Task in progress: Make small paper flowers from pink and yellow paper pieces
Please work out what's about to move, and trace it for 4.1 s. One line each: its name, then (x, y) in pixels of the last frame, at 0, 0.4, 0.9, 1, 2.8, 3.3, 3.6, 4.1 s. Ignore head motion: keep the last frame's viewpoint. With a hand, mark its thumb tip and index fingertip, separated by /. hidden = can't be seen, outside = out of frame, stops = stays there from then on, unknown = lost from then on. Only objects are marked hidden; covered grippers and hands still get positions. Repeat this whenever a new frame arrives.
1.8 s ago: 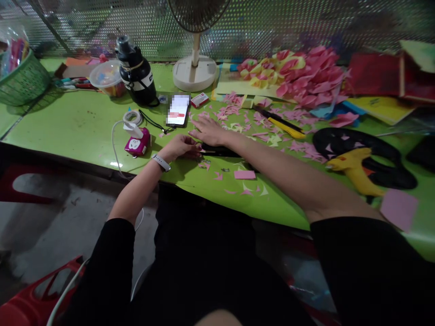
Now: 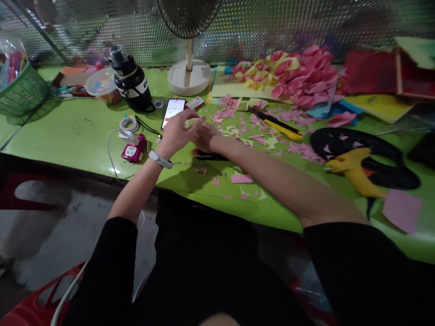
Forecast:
black stapler: hidden (210, 155) (209, 155) (209, 157) (285, 98) (296, 103) stops
folded pink and yellow paper petals: hidden hidden hidden hidden (219, 136) (217, 136) (245, 138) (241, 137)
left hand: (202, 127)/(201, 126) (226, 134)/(221, 137) (223, 133)/(224, 137) (208, 124)/(213, 124) (216, 134)/(215, 131) (213, 126)/(212, 118) (245, 138)/(244, 139) (244, 134)/(240, 136)

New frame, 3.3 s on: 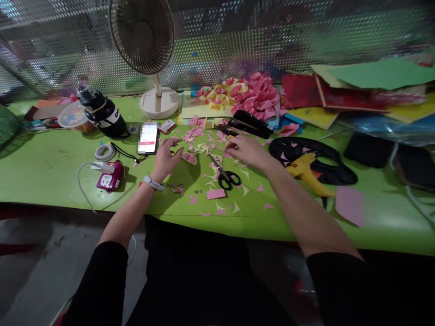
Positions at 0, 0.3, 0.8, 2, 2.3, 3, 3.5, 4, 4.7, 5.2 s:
folded pink and yellow paper petals: (189, 158) (212, 159) (208, 158) (197, 153) (197, 152) (197, 153) (197, 153) (199, 153) (206, 156) (208, 145)
left hand: (183, 149)/(182, 142) (211, 160)/(211, 159) (209, 157)/(207, 158) (198, 151)/(199, 154) (199, 151)/(199, 154) (199, 152)/(199, 154) (200, 152)/(199, 154) (200, 152)/(201, 152) (202, 152)/(200, 158) (198, 147)/(198, 149)
right hand: (227, 151)/(226, 152) (215, 152)/(220, 154) (206, 162)/(204, 146) (224, 149)/(222, 143) (222, 148)/(222, 145) unknown

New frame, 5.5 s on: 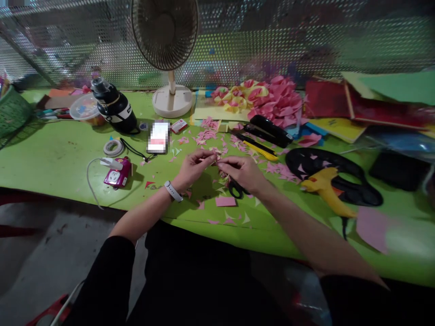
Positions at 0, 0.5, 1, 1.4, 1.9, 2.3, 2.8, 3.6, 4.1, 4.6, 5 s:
folded pink and yellow paper petals: (217, 159) (222, 167) (218, 165) (216, 159) (216, 159) (219, 161) stops
left hand: (218, 158)/(218, 157) (225, 170)/(225, 170) (223, 165)/(223, 166) (218, 159)/(218, 159) (216, 156)/(216, 157) (217, 158)/(217, 157) (219, 161)/(217, 160) (221, 164)/(220, 162) (219, 161)/(214, 162) (218, 163)/(215, 162) (218, 163)/(217, 160)
right hand: (219, 164)/(217, 168) (222, 160)/(225, 164) (235, 147)/(234, 149) (229, 157)/(227, 155) (226, 159)/(222, 158) (224, 160)/(223, 162) (224, 162)/(223, 166) (222, 166)/(218, 169) (220, 166)/(217, 166) stops

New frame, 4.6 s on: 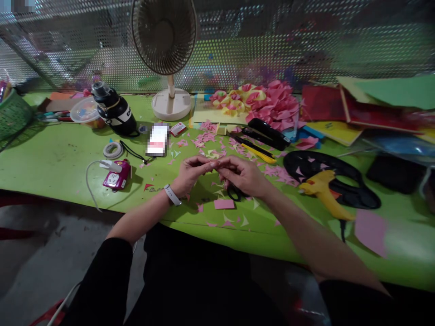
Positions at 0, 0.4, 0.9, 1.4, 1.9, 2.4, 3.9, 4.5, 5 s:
folded pink and yellow paper petals: (216, 164) (219, 165) (218, 164) (219, 164) (202, 155) (212, 160) (216, 161) stops
left hand: (216, 166)/(214, 165) (216, 165)/(215, 163) (216, 165)/(214, 162) (217, 165)/(214, 164) (206, 152)/(202, 157) (212, 156)/(208, 164) (215, 160)/(215, 161) (213, 158)/(215, 158) (215, 162)/(216, 160)
right hand: (217, 171)/(215, 170) (218, 169)/(214, 169) (217, 169)/(211, 169) (216, 170)/(211, 171) (228, 158)/(222, 151) (220, 167)/(215, 168) (228, 155)/(226, 155) (221, 162)/(220, 164) (219, 165)/(217, 166)

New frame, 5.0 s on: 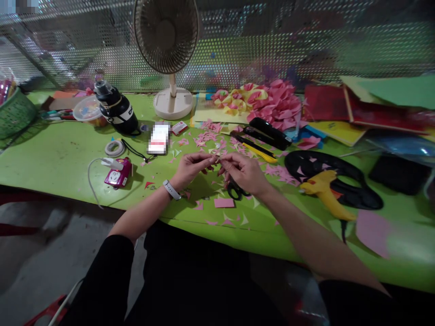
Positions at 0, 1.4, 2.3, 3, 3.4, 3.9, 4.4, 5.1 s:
folded pink and yellow paper petals: (217, 159) (218, 161) (215, 161) (217, 162) (218, 162) (201, 162) (202, 162) (209, 161)
left hand: (216, 160)/(216, 159) (217, 164)/(215, 162) (216, 164)/(212, 164) (216, 165)/(212, 163) (215, 164)/(213, 161) (204, 150)/(200, 151) (207, 153)/(204, 153) (217, 163)/(214, 161)
right hand: (220, 163)/(217, 165) (217, 167)/(215, 171) (216, 169)/(215, 168) (218, 166)/(216, 166) (217, 165)/(215, 168) (242, 152)/(243, 149) (244, 151)/(252, 144) (238, 150)/(237, 149)

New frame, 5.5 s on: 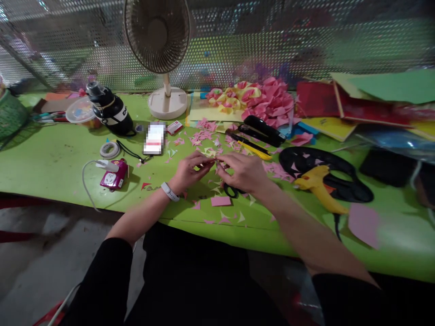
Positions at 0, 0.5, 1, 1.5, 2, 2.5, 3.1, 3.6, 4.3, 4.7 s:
folded pink and yellow paper petals: (213, 160) (196, 163) (197, 166) (208, 154) (209, 155) (206, 155) (208, 158) (211, 164) stops
left hand: (213, 167)/(217, 161) (194, 155)/(194, 151) (195, 164)/(191, 159) (202, 153)/(199, 146) (206, 154)/(205, 146) (206, 157)/(204, 148) (208, 159)/(208, 150) (211, 164)/(211, 154) (214, 176)/(217, 155) (214, 173)/(214, 153)
right hand: (218, 167)/(212, 162) (215, 165)/(211, 166) (210, 177)/(210, 182) (217, 159)/(216, 153) (216, 160)/(215, 156) (216, 162)/(216, 158) (214, 165)/(217, 160) (213, 168)/(212, 152) (216, 170)/(209, 161) (217, 168)/(211, 162)

